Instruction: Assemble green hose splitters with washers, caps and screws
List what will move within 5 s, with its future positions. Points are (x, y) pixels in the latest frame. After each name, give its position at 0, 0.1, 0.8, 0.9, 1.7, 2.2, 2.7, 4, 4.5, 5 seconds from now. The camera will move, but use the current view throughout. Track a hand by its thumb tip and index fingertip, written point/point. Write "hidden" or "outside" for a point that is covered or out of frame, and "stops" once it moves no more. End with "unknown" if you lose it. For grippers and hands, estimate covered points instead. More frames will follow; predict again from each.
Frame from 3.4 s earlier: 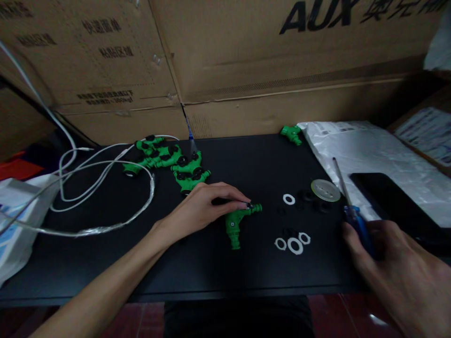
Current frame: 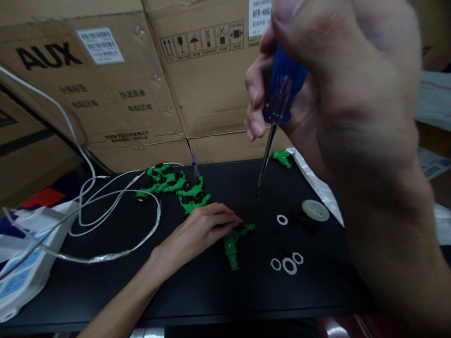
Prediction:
blue-handled screwdriver: (278, 105) (277, 104) (243, 144) (241, 146) (238, 156) (238, 156) (240, 155) hidden (216, 170) (231, 173)
left hand: (234, 227)/(243, 224) (235, 227)/(244, 224) (242, 234)/(247, 227) (243, 234)/(248, 228) (243, 234)/(247, 229) (243, 234)/(247, 230) (243, 234)/(247, 229) (242, 234)/(246, 227) (243, 235)/(248, 228) (240, 231)/(244, 229)

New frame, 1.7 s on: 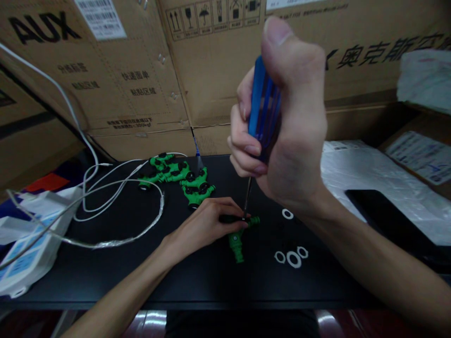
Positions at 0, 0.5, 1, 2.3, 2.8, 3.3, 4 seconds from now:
blue-handled screwdriver: (260, 136) (261, 136) (262, 136) hidden (236, 151) (253, 155) (258, 146)

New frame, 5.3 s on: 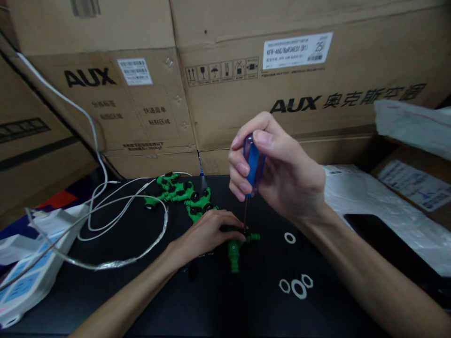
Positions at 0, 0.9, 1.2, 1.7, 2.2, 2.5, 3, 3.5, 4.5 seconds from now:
blue-handled screwdriver: (252, 178) (238, 181) (244, 178) (241, 176) (238, 182) (237, 178) (232, 175) (226, 184) (240, 178)
right hand: (247, 134)/(252, 146) (235, 113)/(248, 147) (238, 102)/(234, 144) (246, 111)/(223, 147) (245, 100)/(246, 146) (239, 112)/(227, 149) (226, 164)/(241, 165) (197, 159)/(203, 194) (224, 141)/(258, 195)

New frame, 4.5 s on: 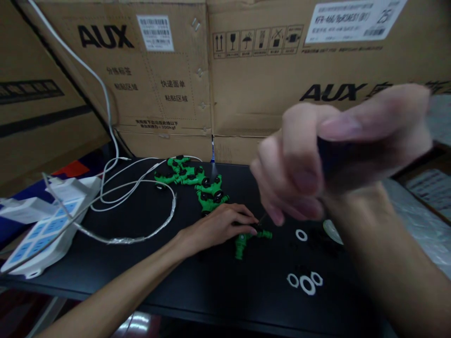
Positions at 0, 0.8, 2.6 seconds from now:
left hand: (258, 234)/(263, 230) (258, 237)/(262, 230) (233, 257)/(239, 243)

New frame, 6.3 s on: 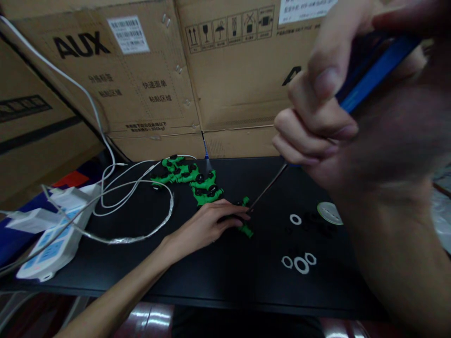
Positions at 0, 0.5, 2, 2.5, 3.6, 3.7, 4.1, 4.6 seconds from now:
green Y-shaped hose splitter: (242, 221) (243, 224) (243, 223) (243, 225) (247, 231) (247, 231) (239, 220) (242, 223)
blue-handled screwdriver: hidden (283, 133) (324, 104) (305, 114) hidden hidden hidden (324, 110)
left hand: (243, 224)/(253, 213) (241, 226)/(248, 216) (242, 218)/(249, 219) (240, 224)/(248, 216) (263, 212)/(264, 218) (262, 209)/(266, 215) (241, 210)/(247, 210) (239, 219)/(247, 218)

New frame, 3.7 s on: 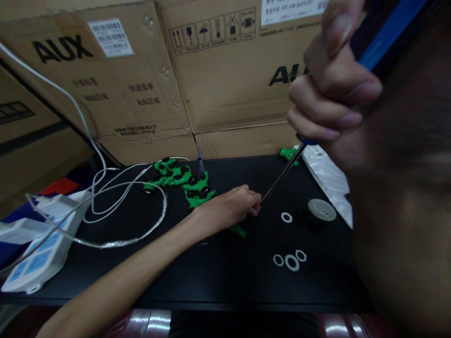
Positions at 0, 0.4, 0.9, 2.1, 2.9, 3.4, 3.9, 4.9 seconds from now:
green Y-shaped hose splitter: (238, 230) (229, 220) (232, 222) (234, 223) (235, 224) (234, 224) (234, 225) (230, 225)
blue-handled screwdriver: hidden (325, 89) (282, 118) (283, 121) (236, 150) hidden hidden (193, 130)
left hand: (252, 208)/(256, 213) (230, 210)/(237, 210) (229, 219)/(237, 217) (233, 222)/(238, 222) (234, 223)/(238, 221) (234, 223)/(238, 222) (234, 225)/(239, 220) (221, 218)/(232, 223)

